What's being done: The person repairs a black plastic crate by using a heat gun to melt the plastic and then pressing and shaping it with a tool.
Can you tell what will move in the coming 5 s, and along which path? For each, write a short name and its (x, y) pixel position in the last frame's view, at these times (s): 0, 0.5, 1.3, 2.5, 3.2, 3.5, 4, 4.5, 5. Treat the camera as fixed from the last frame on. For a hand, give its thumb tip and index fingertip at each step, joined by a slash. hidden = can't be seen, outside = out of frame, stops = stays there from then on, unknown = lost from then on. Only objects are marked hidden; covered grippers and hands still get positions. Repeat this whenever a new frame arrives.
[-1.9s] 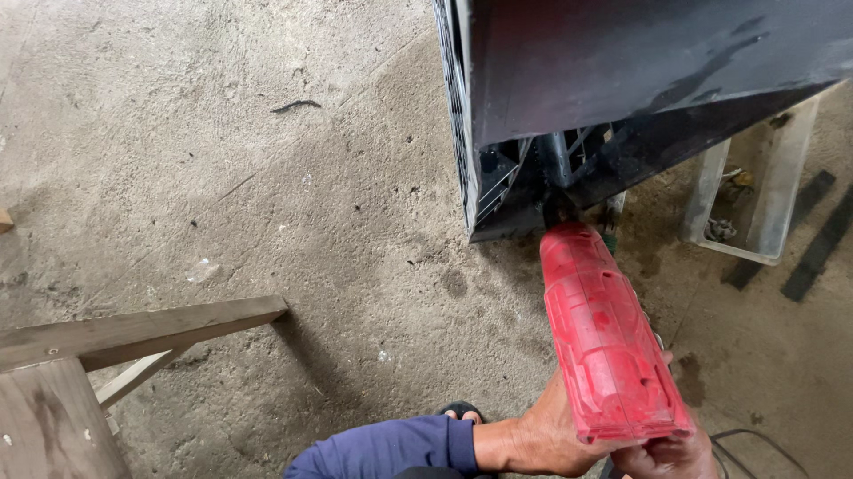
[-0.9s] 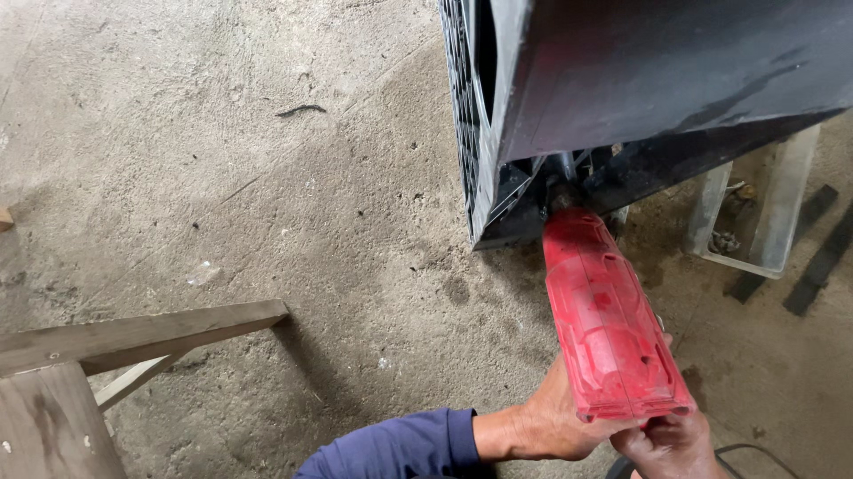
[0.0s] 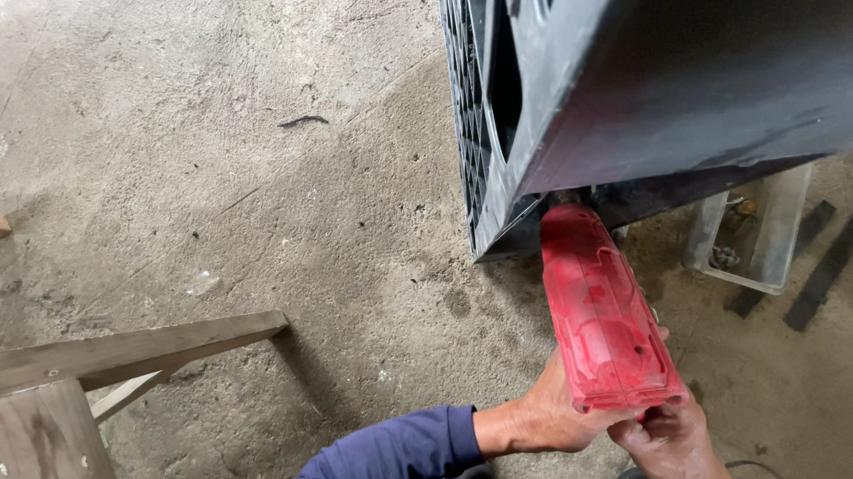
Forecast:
red heat gun: (600, 303) (591, 292) (539, 249) (570, 179) (562, 182) (560, 188) (571, 192) (567, 196) (560, 204)
left hand: (645, 415)/(646, 345) (645, 385)/(644, 324) (581, 315)/(575, 285) (583, 241)/(574, 203) (582, 247)/(570, 207) (581, 252)/(567, 211) (590, 259)/(583, 220) (585, 264)/(574, 222) (576, 276)/(568, 230)
right hand: (614, 423)/(630, 367) (608, 400)/(623, 356) (549, 360)/(554, 301) (570, 298)/(612, 203) (567, 306)/(594, 207) (567, 309)/(595, 212) (571, 319)/(606, 218) (570, 325)/(598, 223) (568, 336)/(590, 233)

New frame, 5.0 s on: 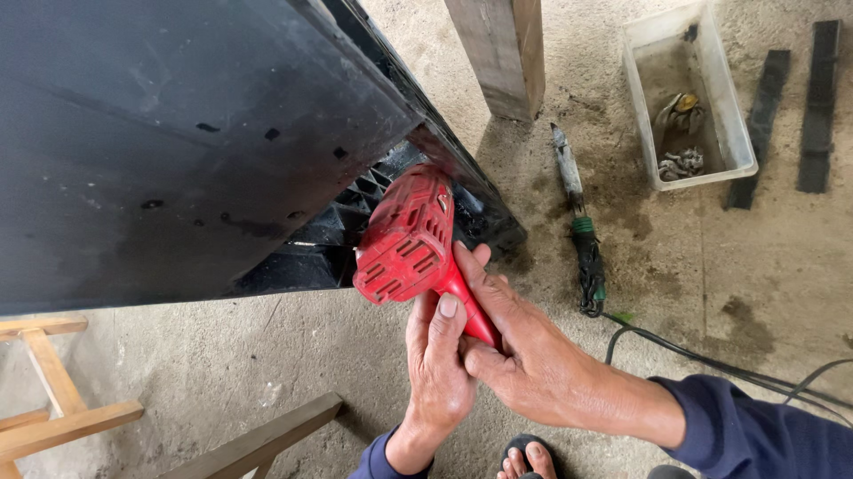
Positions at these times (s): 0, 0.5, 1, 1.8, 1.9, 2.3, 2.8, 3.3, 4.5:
red heat gun: (409, 238) (410, 249) (416, 256) (421, 261) (421, 262) (420, 273) (424, 287) (434, 306) (518, 354)
left hand: (445, 297)/(453, 247) (446, 309)/(457, 260) (454, 318)/(465, 266) (459, 324)/(471, 274) (460, 328)/(470, 276) (459, 338)/(471, 287) (465, 357)/(476, 302) (482, 383)/(473, 314) (582, 428)/(562, 368)
right hand: (473, 354)/(459, 246) (472, 364)/(462, 255) (480, 372)/(469, 263) (485, 380)/(474, 270) (483, 381)/(475, 271) (485, 394)/(474, 283) (485, 412)/(481, 299) (496, 434)/(488, 319) (591, 445)/(559, 375)

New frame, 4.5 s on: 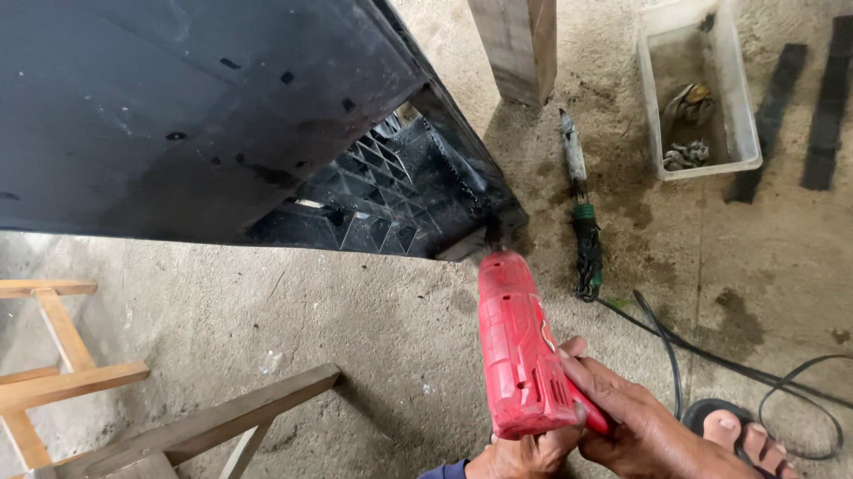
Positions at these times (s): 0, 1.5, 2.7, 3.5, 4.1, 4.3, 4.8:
red heat gun: (520, 339) (511, 330) (556, 338) outside (816, 238) (810, 239) (816, 246)
left hand: (580, 412)/(563, 354) (569, 400)/(552, 345) (589, 422)/(578, 363) outside/(852, 381) (818, 297)/(800, 295) (804, 309)/(790, 312) (619, 247)/(595, 236)
right hand: (587, 432)/(560, 360) (574, 429)/(558, 350) (568, 448)/(575, 345) (792, 365)/(793, 351) (816, 309)/(842, 268) (802, 315)/(832, 269) (639, 255)/(636, 235)

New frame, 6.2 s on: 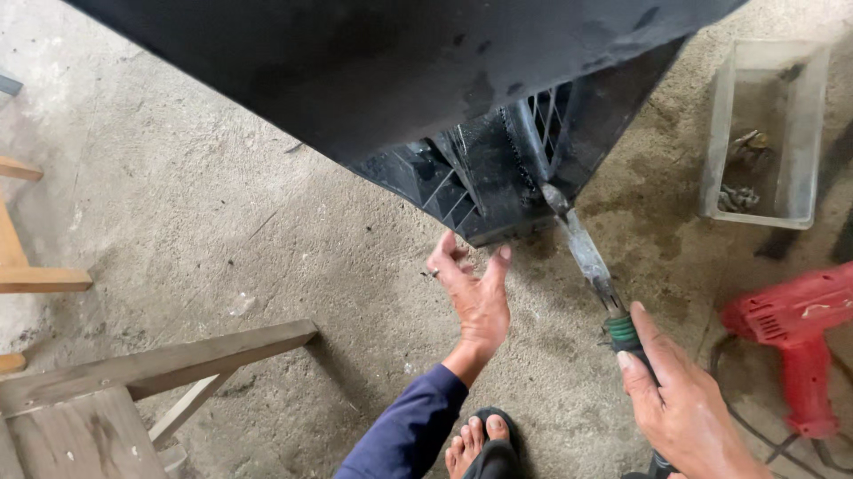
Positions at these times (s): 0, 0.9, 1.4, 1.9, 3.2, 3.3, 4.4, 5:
green-handled soldering iron: (617, 323) (598, 314) (617, 313) (613, 313) (633, 321) (628, 312) (593, 310) (565, 289)
left hand: (505, 252)/(454, 235) (502, 220)/(478, 202) (501, 221)/(467, 201) (501, 222)/(473, 204) (501, 223)/(475, 208) (502, 224)/(471, 209) (614, 324)/(632, 343) (574, 297)/(631, 314)
right hand: (623, 359)/(639, 304) (605, 356)/(619, 303) (616, 353)/(635, 304) (612, 353)/(627, 301) (629, 357)/(645, 305) (628, 353)/(640, 297) (676, 430)/(625, 378) (649, 426)/(599, 332)

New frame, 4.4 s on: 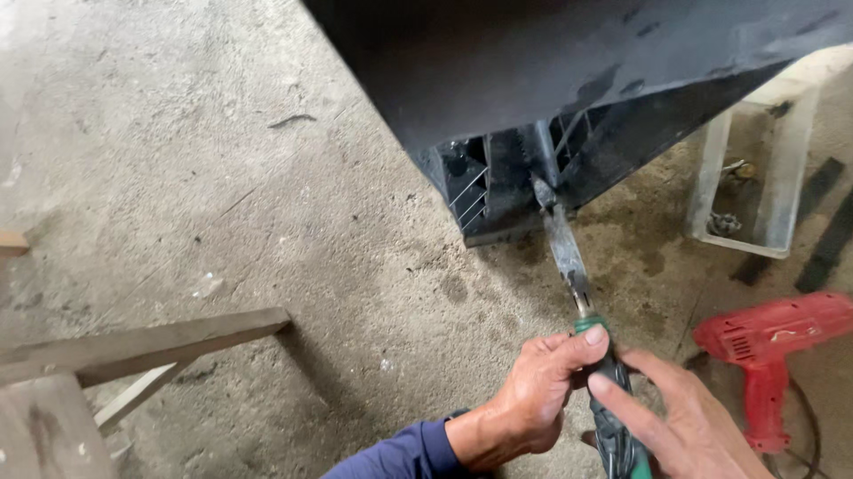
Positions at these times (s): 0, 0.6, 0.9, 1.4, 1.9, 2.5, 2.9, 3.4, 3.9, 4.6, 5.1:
green-handled soldering iron: (589, 321) (585, 295) (575, 277) (570, 252) (565, 244) (557, 227) (554, 221) (554, 217) (555, 215) (578, 219) (581, 216)
left hand: (597, 334)/(611, 353) (566, 306)/(616, 325) (546, 283)/(609, 305) (547, 261)/(604, 281) (541, 250)/(595, 271) (536, 233)/(585, 260) (530, 231)/(573, 241) (530, 224)/(573, 233) (533, 222)/(573, 233) (570, 219)/(592, 240) (565, 217)/(591, 240)
right hand: (637, 434)/(599, 385) (626, 432)/(591, 341) (635, 394)/(575, 321) (611, 371)/(567, 291) (621, 357)/(561, 280) (597, 337)/(551, 263) (591, 331)/(545, 256) (585, 327)/(543, 249) (573, 318)/(551, 253) (586, 321)/(586, 245) (591, 326)/(585, 244)

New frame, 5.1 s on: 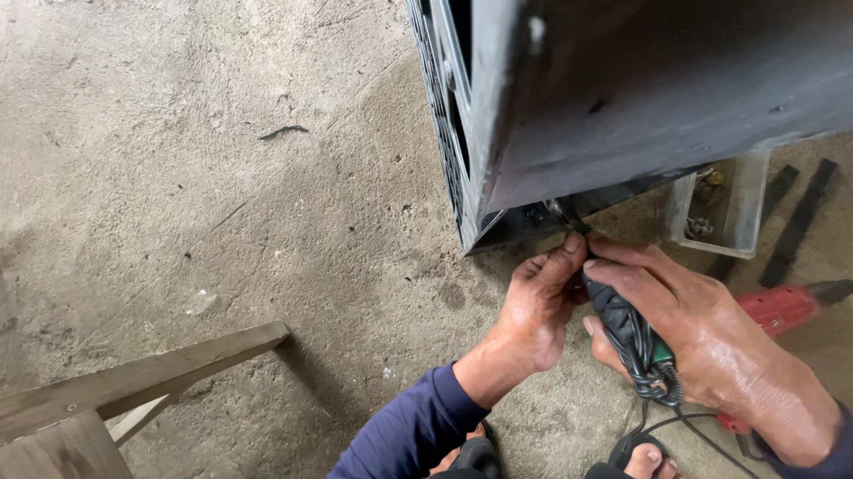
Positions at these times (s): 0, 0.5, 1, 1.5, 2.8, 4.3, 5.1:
green-handled soldering iron: (586, 239) (566, 243) (560, 249) (560, 252) (586, 262) (582, 246) (583, 248)
left hand: (571, 240)/(593, 261) (546, 221)/(576, 228) (534, 213)/(562, 213) (538, 208)/(561, 205) (559, 209)/(598, 215) (553, 195)/(596, 207) (552, 194)/(596, 204)
right hand: (595, 341)/(594, 267) (603, 323)/(563, 247) (595, 311)/(553, 234) (571, 300)/(553, 225) (603, 325)/(586, 249) (608, 304)/(573, 225) (588, 304)/(576, 227)

